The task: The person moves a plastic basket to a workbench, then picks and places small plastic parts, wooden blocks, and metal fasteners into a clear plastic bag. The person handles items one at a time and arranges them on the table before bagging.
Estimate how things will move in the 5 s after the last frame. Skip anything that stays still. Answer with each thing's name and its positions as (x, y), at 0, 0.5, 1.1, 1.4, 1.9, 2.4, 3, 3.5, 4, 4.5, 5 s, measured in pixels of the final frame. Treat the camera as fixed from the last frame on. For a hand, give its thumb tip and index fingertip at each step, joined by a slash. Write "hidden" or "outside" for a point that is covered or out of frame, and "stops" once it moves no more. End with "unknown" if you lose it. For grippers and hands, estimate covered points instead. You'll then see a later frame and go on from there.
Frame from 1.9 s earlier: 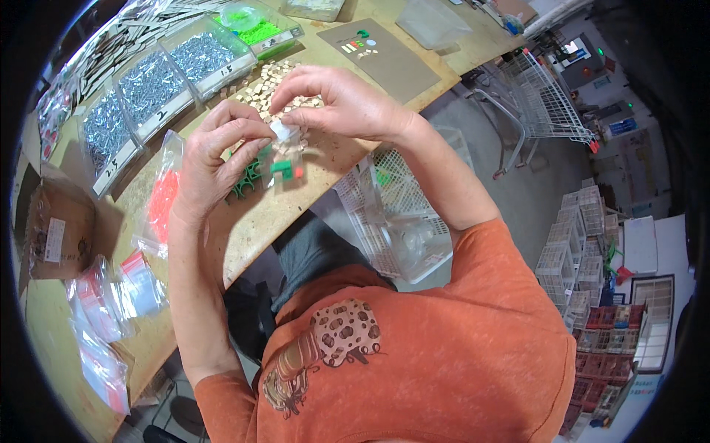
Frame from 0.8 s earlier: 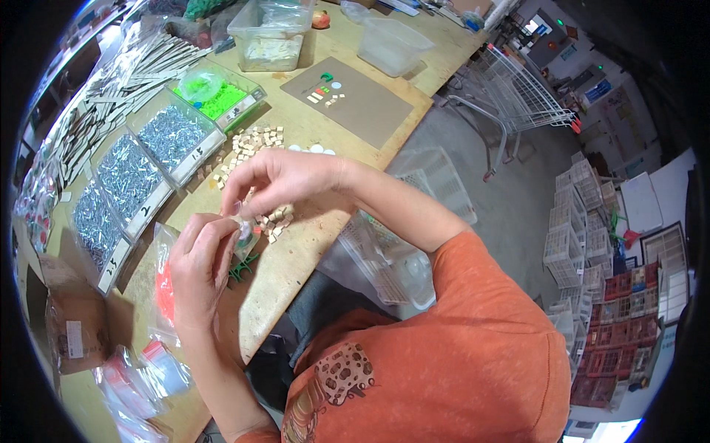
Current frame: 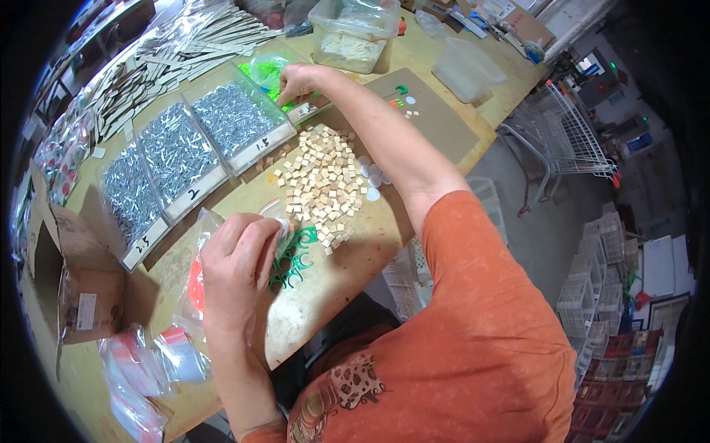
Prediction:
small clear zip bag: (277, 225) (278, 221) (277, 221) (279, 218) (258, 202) (273, 229) (280, 222) (287, 234) (289, 231) (272, 225) (273, 218)
few neon green plastic pieces: hidden (295, 75) (293, 76) (296, 74) (277, 159) (282, 191) (281, 223) (285, 229) (289, 236) (275, 224) (274, 219)
left hand: (276, 233)/(273, 229) (278, 232)/(271, 228) (275, 233)/(270, 228) (271, 231)/(270, 224) (259, 220)/(257, 210) (270, 222)/(272, 209) (269, 219)/(270, 212) (274, 226)/(277, 221) (269, 237)/(272, 232) (267, 243)/(263, 230) (266, 235)/(263, 223)
right hand: (280, 104)/(288, 97) (294, 54)/(286, 75) (288, 61)/(281, 76) (292, 58)/(283, 72) (284, 109)/(258, 153) (274, 144)/(275, 179) (277, 204)/(267, 195) (292, 222)/(283, 207) (333, 50)/(325, 44) (338, 46)/(332, 35) (333, 22)/(335, 20)

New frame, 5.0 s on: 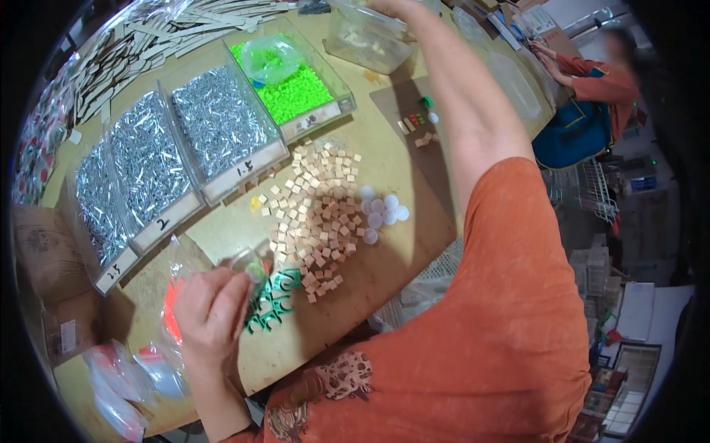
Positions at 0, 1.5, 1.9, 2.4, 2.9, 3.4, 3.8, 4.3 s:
small clear zip bag: (253, 269) (252, 281) (256, 289) (252, 295) (252, 297) (261, 300) (292, 310) (288, 304)
few neon green plastic pieces: (254, 270) (252, 280) (254, 287) (253, 293) (254, 295) (262, 298) (298, 312) hidden
left hand: (245, 284)/(241, 279) (233, 280)/(231, 278) (232, 284)/(231, 285) (230, 289)/(230, 290) (234, 289)/(231, 293) (242, 292)/(238, 292) (279, 308)/(280, 309) (275, 302)/(276, 302)
right hand: (359, 3)/(362, 1) (401, 154)/(394, 140) (388, 162)/(392, 150) (400, 160)/(401, 156) (393, 160)/(400, 155) (410, 174)/(412, 175) (283, 275)/(286, 263) (352, 230)/(328, 208)

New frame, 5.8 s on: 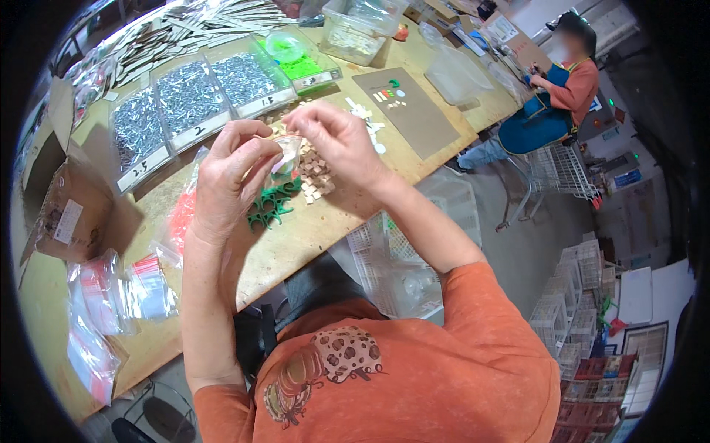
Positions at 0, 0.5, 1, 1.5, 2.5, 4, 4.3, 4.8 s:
small clear zip bag: (285, 158) (229, 133) (278, 154) (284, 153) (279, 159) stops
left hand: (274, 154)/(274, 145) (206, 135)/(207, 131) (267, 160)/(263, 154) (274, 161)/(270, 154) (262, 162)/(262, 157) (257, 157)/(257, 152) (257, 159)/(258, 155) (258, 162)/(259, 158)
right hand: (297, 123)/(290, 122) (237, 93)/(243, 91) (241, 96)/(242, 95) (245, 89)/(246, 89) (237, 76)/(234, 77) (232, 89)/(236, 85) (225, 90)/(234, 87) (221, 71)/(221, 78)

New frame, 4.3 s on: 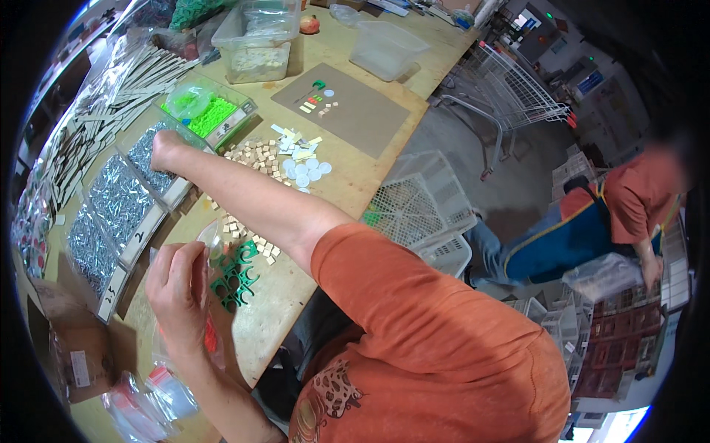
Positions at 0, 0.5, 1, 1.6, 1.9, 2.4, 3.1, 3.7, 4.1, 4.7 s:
small clear zip bag: (213, 244) (215, 243) (212, 243) (213, 242) (214, 242) (209, 242) (206, 252) (173, 236) (186, 244) (197, 244)
pinch of short metal screws: hidden (157, 160) (155, 159) (160, 155) (160, 152) (142, 164) (142, 166) (156, 156) (185, 197) (193, 206)
left hand: (198, 251)/(195, 249) (201, 253)/(199, 251) (204, 256)/(200, 251) (209, 256)/(203, 249) (207, 257)/(204, 250) (190, 262)/(191, 253) (181, 263)/(180, 266) (174, 240)/(167, 235) (186, 240)/(182, 226) (192, 237)/(192, 225)
right hand: (155, 167)/(163, 159) (143, 151)/(145, 158) (148, 142)/(148, 150) (155, 130)/(147, 151) (159, 124)/(149, 149) (130, 167)/(129, 169) (138, 160)/(134, 159) (155, 117)/(144, 149) (165, 155)/(170, 199) (162, 175)/(184, 206)

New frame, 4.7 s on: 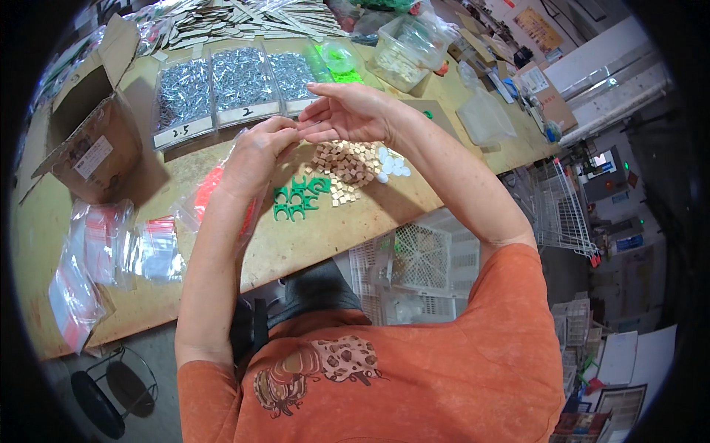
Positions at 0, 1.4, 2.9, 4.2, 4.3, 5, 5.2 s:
small clear zip bag: (291, 151) (284, 153) hidden (279, 120) (279, 124) (296, 134) (295, 133)
pinch of long metal screws: hidden hidden (192, 113) (270, 92) hidden hidden hidden
left hand: (290, 143)/(299, 135) (281, 144)/(286, 136) (263, 142)/(266, 136) (267, 121)/(267, 114) (267, 120)/(267, 114) (279, 118)/(282, 113) (282, 118)/(285, 112)
right hand: (309, 85)/(302, 119) (239, 90)/(250, 90) (196, 113)/(193, 112) (267, 89)/(272, 84) (271, 93)/(275, 88) (301, 109)/(298, 106) (303, 113)/(301, 110)

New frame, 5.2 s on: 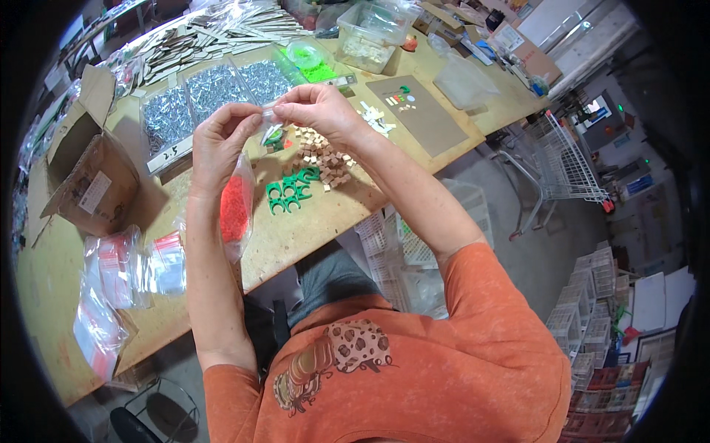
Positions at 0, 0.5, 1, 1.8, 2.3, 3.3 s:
small clear zip bag: (273, 130) (279, 130) (296, 149) (303, 134) (315, 146) (428, 140)
left hand: (257, 119)/(259, 113) (271, 118)/(270, 115) (276, 134)/(274, 139) (309, 144)/(308, 133) (307, 149)/(312, 142) (252, 129)/(257, 115)
right hand: (275, 110)/(274, 109) (287, 109)/(284, 109) (295, 125)/(290, 127) (324, 116)/(318, 115) (328, 143)/(318, 143) (432, 140)/(423, 138)

